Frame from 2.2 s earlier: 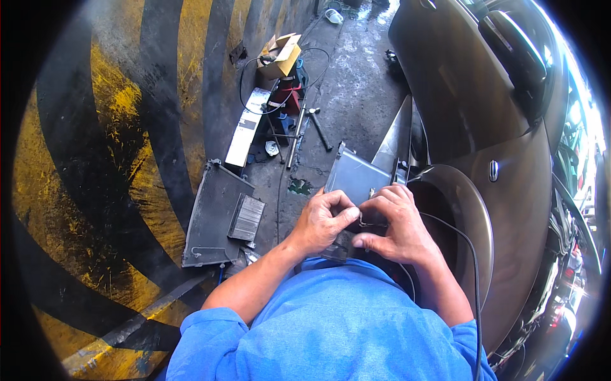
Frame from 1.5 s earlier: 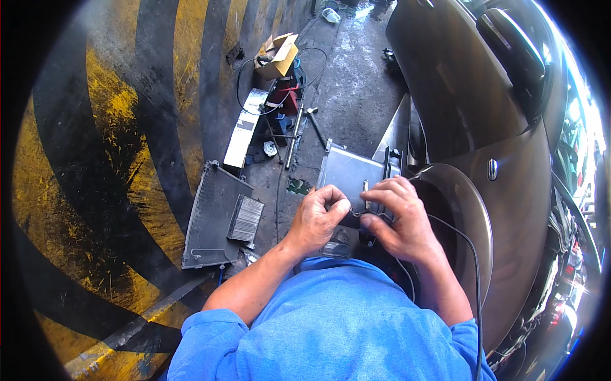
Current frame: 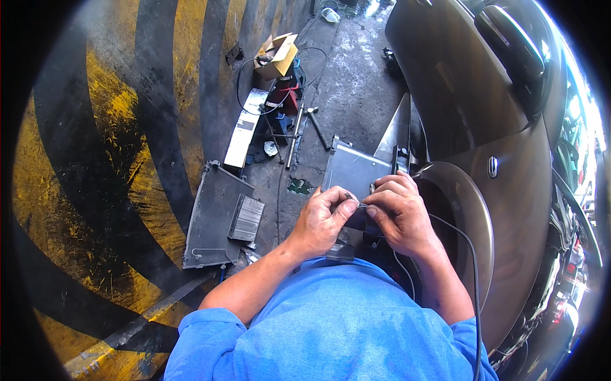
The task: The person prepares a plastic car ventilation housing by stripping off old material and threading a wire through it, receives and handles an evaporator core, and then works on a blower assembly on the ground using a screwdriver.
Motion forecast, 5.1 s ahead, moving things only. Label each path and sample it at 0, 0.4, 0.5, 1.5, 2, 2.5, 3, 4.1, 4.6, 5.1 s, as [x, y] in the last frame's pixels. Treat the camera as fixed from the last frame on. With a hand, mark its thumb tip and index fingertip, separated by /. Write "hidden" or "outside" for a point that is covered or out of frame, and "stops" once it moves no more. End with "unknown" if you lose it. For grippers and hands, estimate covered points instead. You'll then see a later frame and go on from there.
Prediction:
thin black wire-like strip: [363, 206] [360, 208] [360, 209] [365, 211] [366, 214] [373, 208] [368, 216] [369, 209] [374, 212] [372, 218]
left hand: [358, 203]/[356, 205] [358, 207]/[354, 207] [354, 206]/[351, 208] [360, 215]/[356, 208] [354, 215]/[353, 213] [363, 211]/[360, 204] [363, 216]/[363, 209] [360, 213]/[359, 205] [368, 217]/[367, 209] [358, 220]/[362, 216]
right hand: [372, 212]/[370, 198] [367, 217]/[368, 208] [367, 219]/[369, 212] [373, 221]/[372, 213] [376, 224]/[373, 221] [385, 211]/[384, 206] [375, 222]/[377, 218] [375, 218]/[374, 214] [383, 216]/[380, 215] [382, 223]/[380, 225]

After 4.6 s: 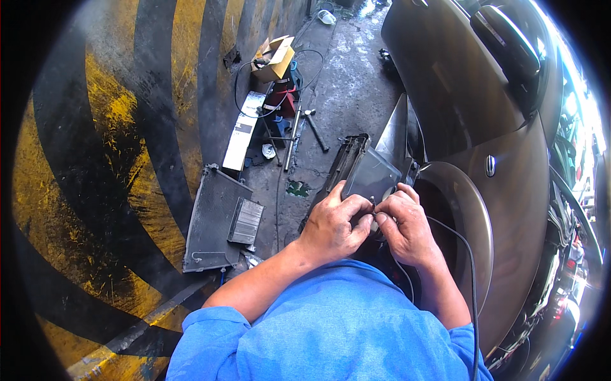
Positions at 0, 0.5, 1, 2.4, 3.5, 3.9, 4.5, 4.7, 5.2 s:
black plastic ventilation housing: [365, 179] [368, 184] [367, 190] [311, 158] [354, 176] [336, 157] [376, 173] stops
thin black wire-like strip: [373, 212] [371, 218] [386, 206] [357, 195] [401, 190] [390, 184] [385, 189] [392, 194] [389, 193]
left hand: [367, 217]/[367, 210] [358, 221]/[361, 217] [366, 210]/[349, 219] [297, 162]/[296, 173] [349, 178]/[341, 192] [335, 178]/[339, 172] [368, 215]/[363, 213] [359, 204]/[356, 206] [370, 206]/[366, 198]
right hand: [382, 217]/[380, 215] [382, 223]/[380, 226] [396, 209]/[390, 208] [413, 229]/[411, 222] [398, 198]/[401, 194] [377, 204]/[378, 202] [372, 204]/[374, 202] [392, 191]/[390, 191] [387, 193]/[386, 194]

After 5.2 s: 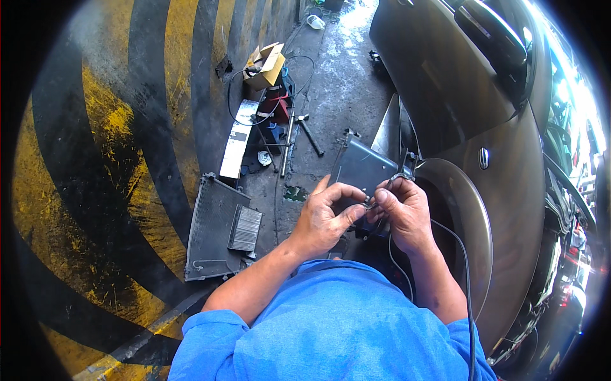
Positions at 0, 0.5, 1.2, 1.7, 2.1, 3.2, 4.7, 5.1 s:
black plastic ventilation housing: [367, 175] [366, 179] [364, 178] [378, 177] [369, 190] [365, 185] [386, 188] [408, 196]
thin black wire-like strip: [382, 190] [373, 199] [385, 191] [378, 199] [394, 191] [347, 220] hidden hidden
left hand: [364, 204]/[360, 197] [351, 194]/[351, 202] [359, 199]/[354, 199] [365, 203]/[362, 210] [358, 193]/[350, 202] [339, 172]/[355, 180] [363, 176]/[356, 188] [391, 171]/[393, 181]
right hand: [380, 190]/[379, 192] [382, 195]/[383, 195] [384, 195]/[385, 194] [372, 199]/[376, 197] [420, 176]/[406, 165] [359, 209]/[362, 197] [374, 198]/[379, 199] [417, 199]/[416, 202]

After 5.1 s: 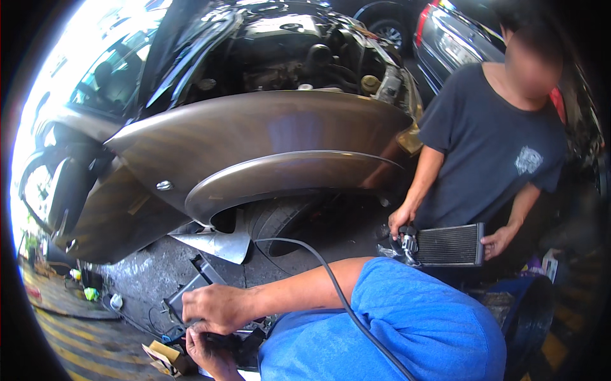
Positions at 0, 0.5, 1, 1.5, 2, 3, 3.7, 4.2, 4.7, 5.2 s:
black plastic ventilation housing: [205, 300] [202, 267] [206, 259] [204, 291] [197, 306] [198, 295] [192, 296] [194, 304] [190, 335] [188, 348]
thin black wire-like strip: hidden hidden hidden hidden [205, 322] [207, 318] [187, 317] [198, 320] [198, 350] [197, 375]
left hand: [189, 328]/[197, 319] [184, 296]/[193, 299] [195, 286]/[204, 289] [193, 313]/[205, 313] [197, 326]/[208, 325] [201, 317]/[214, 320] [187, 318]/[196, 319] [192, 324]/[200, 325] [198, 352]/[203, 350] [201, 364]/[205, 362]
right hand: [193, 326]/[197, 317] [213, 288]/[216, 282] [220, 280]/[225, 273] [203, 315]/[206, 305] [205, 314]/[205, 304] [213, 316]/[208, 313] [199, 317]/[200, 311] [198, 307]/[205, 307] [205, 343]/[198, 341] [203, 362]/[202, 360]

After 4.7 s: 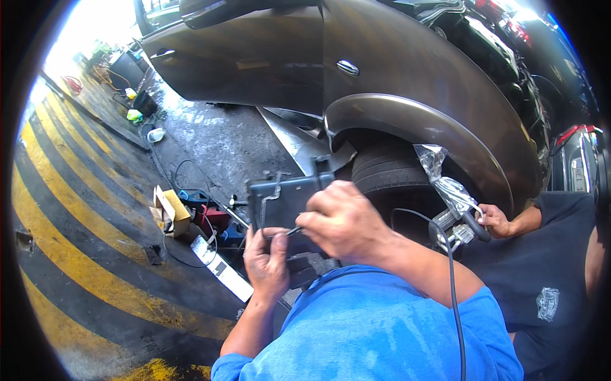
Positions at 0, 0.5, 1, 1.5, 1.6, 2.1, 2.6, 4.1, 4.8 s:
black plastic ventilation housing: [289, 210] [263, 222] [288, 210] [305, 203] [307, 200] [307, 203] [307, 199] [419, 178] [512, 255]
thin black wire-like strip: [289, 232] [252, 258] [280, 234] [289, 236] [290, 237] [287, 233] [294, 236] [414, 200] [505, 249]
left hand: [285, 234]/[286, 235] [268, 248]/[269, 248] [281, 234]/[284, 237] [308, 234]/[305, 231] [309, 233]/[306, 230] [300, 228]/[301, 232] [310, 232]/[306, 233] [399, 201]/[386, 194] [505, 260]/[502, 249]
right hand: [312, 229]/[310, 222] [282, 248]/[287, 245] [310, 219]/[325, 209] [320, 228]/[318, 225] [323, 221]/[322, 219] [327, 202]/[350, 201] [328, 208]/[331, 206] [443, 208]/[440, 220] [517, 294]/[514, 299]

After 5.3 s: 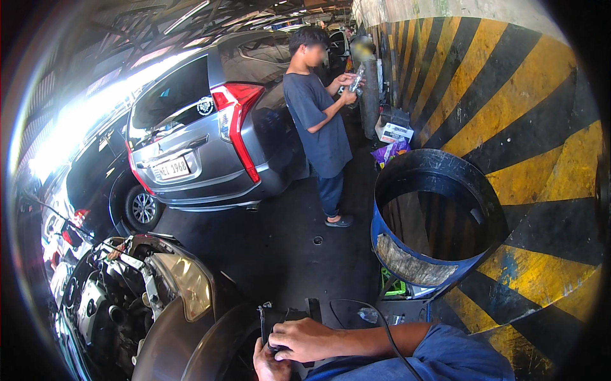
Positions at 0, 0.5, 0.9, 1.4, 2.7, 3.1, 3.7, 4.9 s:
black plastic ventilation housing: [289, 329] [277, 325] [297, 332] [298, 309] [295, 311] [308, 311] [300, 312] [300, 316]
thin black wire-like strip: [270, 348] [276, 318] [305, 297] [317, 292] [298, 311] [298, 315] [305, 305] [306, 295]
left hand: [287, 351]/[282, 341] [279, 349]/[280, 353] [283, 342]/[281, 348] [300, 321]/[296, 323] [299, 326]/[297, 334] [311, 334]/[303, 333] [304, 333]/[298, 336] [299, 326]/[295, 320]
right hand: [280, 356]/[281, 345] [276, 335]/[279, 331] [304, 290]/[304, 289] [315, 281]/[317, 276] [302, 321]/[301, 320] [302, 326]/[305, 319] [303, 318]/[305, 318] [310, 301]/[308, 303]

